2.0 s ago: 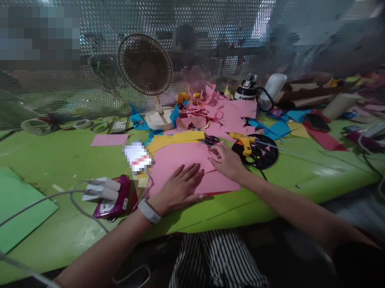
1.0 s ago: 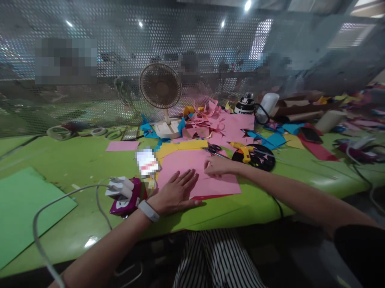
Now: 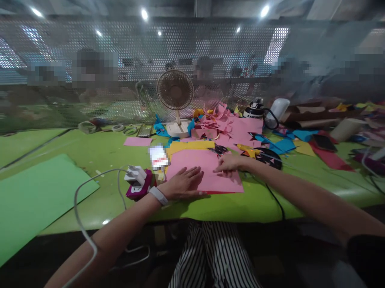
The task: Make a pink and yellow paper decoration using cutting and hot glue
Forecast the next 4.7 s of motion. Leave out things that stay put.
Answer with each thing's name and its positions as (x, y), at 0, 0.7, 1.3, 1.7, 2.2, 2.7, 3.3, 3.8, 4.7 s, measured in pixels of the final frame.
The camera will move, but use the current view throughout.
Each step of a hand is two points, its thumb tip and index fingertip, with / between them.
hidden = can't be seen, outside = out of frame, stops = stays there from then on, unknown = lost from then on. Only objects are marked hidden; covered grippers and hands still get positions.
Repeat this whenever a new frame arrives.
pink paper sheet being trimmed: (192, 162) (198, 163) (199, 166) (200, 168) (202, 166) (197, 167) stops
red and black utility knife: (229, 162) (229, 162) (229, 162) (229, 162) (229, 162) (229, 162) (225, 154) (250, 156) (240, 172)
left hand: (203, 197)/(206, 174) (211, 176)/(203, 180) (196, 179)/(185, 182) (195, 170)/(187, 174) (206, 171)/(205, 171) (210, 178)/(213, 170) (212, 186)/(215, 173) (209, 188)/(212, 174) unknown
right hand: (214, 175)/(222, 173) (211, 177)/(220, 175) (212, 178)/(221, 176) (217, 169)/(224, 171) (237, 157)/(238, 158) (239, 154)/(240, 153) (228, 157)/(228, 153) (251, 160)/(251, 162) (247, 171)/(244, 169)

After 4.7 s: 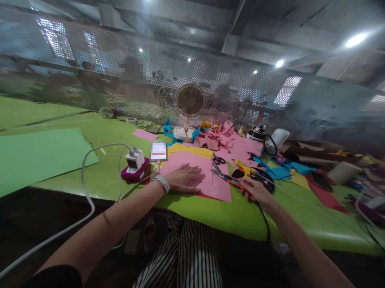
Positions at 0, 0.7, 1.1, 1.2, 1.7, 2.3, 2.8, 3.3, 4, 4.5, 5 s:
red and black utility knife: (232, 182) (228, 187) (226, 187) (225, 188) (222, 189) (221, 189) (217, 187) (220, 187) (214, 186) (212, 187) (216, 187)
right hand: (238, 181)/(236, 181) (231, 194)/(229, 186) (232, 192)/(228, 185) (233, 194)/(229, 187) (230, 194)/(226, 188) (226, 194)/(224, 188) (225, 193)/(222, 187) (227, 193)/(224, 185) (222, 192)/(219, 185) (219, 191)/(215, 185) (223, 193)/(219, 186)

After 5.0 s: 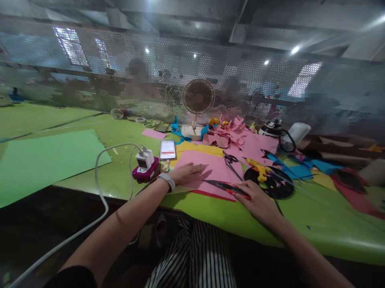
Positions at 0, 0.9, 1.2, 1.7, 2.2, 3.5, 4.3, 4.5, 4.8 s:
red and black utility knife: (227, 187) (223, 186) (221, 185) (220, 186) (220, 185) (221, 186) (221, 187) (219, 187) (237, 172)
left hand: (201, 174)/(209, 168) (198, 176)/(200, 174) (197, 176)/(200, 174) (195, 176)/(199, 175) (194, 175)/(199, 174) (195, 178)/(200, 174) (192, 179)/(201, 175) (192, 180)/(200, 175) (201, 176)/(200, 171)
right hand: (236, 193)/(231, 186) (229, 192)/(226, 184) (228, 190)/(224, 184) (226, 190)/(222, 184) (224, 189)/(221, 183) (225, 190)/(221, 184) (226, 191)/(221, 184) (226, 193)/(221, 186) (241, 178)/(237, 171)

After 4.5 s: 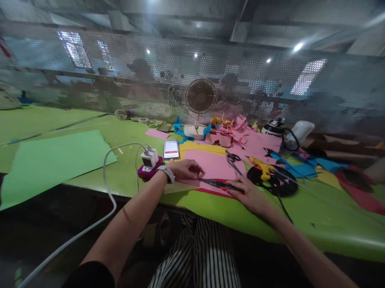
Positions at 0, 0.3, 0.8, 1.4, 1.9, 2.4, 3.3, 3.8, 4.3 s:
pink paper sheet being trimmed: (206, 164) (208, 165) (207, 164) (209, 164) (210, 162) (208, 161) (221, 156) (215, 159) (210, 162)
red and black utility knife: (223, 185) (240, 171) (237, 150) hidden hidden hidden hidden hidden hidden
left hand: (196, 178)/(204, 173) (205, 174)/(203, 169) (204, 173)/(205, 172) (211, 184)/(215, 167) (211, 174)/(215, 169) (213, 175)/(215, 169) (208, 158)/(210, 159) (209, 157)/(209, 162) (214, 178)/(217, 176)
right hand: (230, 191)/(225, 184) (244, 176)/(240, 169) (237, 146)/(237, 142) (245, 151)/(246, 143) (227, 186)/(222, 173) (230, 173)/(225, 171) (235, 170)/(231, 167) (228, 175)/(222, 167) (224, 179)/(220, 178)

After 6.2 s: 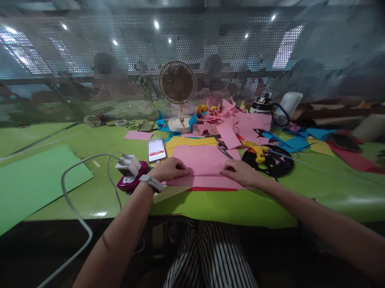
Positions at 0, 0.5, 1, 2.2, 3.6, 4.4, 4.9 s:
left hand: (192, 172)/(185, 175) (189, 172)/(182, 174) (210, 176)/(212, 159) unknown
right hand: (221, 172)/(226, 175) (227, 172)/(230, 174) (229, 171)/(231, 173) (235, 171)/(239, 174) (212, 193)/(213, 170) (217, 195)/(215, 170) (232, 197)/(231, 171)

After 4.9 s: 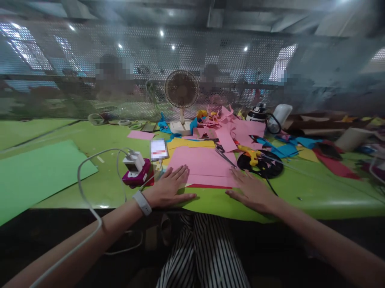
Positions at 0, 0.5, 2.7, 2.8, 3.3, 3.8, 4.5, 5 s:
large pink scrap sheet: (249, 130) (249, 130) (249, 130) (249, 130) (249, 130) (243, 129) (248, 105) (235, 125)
left hand: (193, 197)/(192, 171) (202, 170)/(197, 168) (184, 173)/(171, 176) (185, 170)/(173, 175) (212, 188)/(213, 170) (209, 186)/(212, 167) stops
right hand: (227, 194)/(227, 171) (208, 173)/(217, 176) (213, 176)/(223, 179) (212, 176)/(224, 179) (212, 177)/(222, 180) (241, 126)/(242, 124) (253, 110)/(256, 108) (244, 126)/(243, 128)

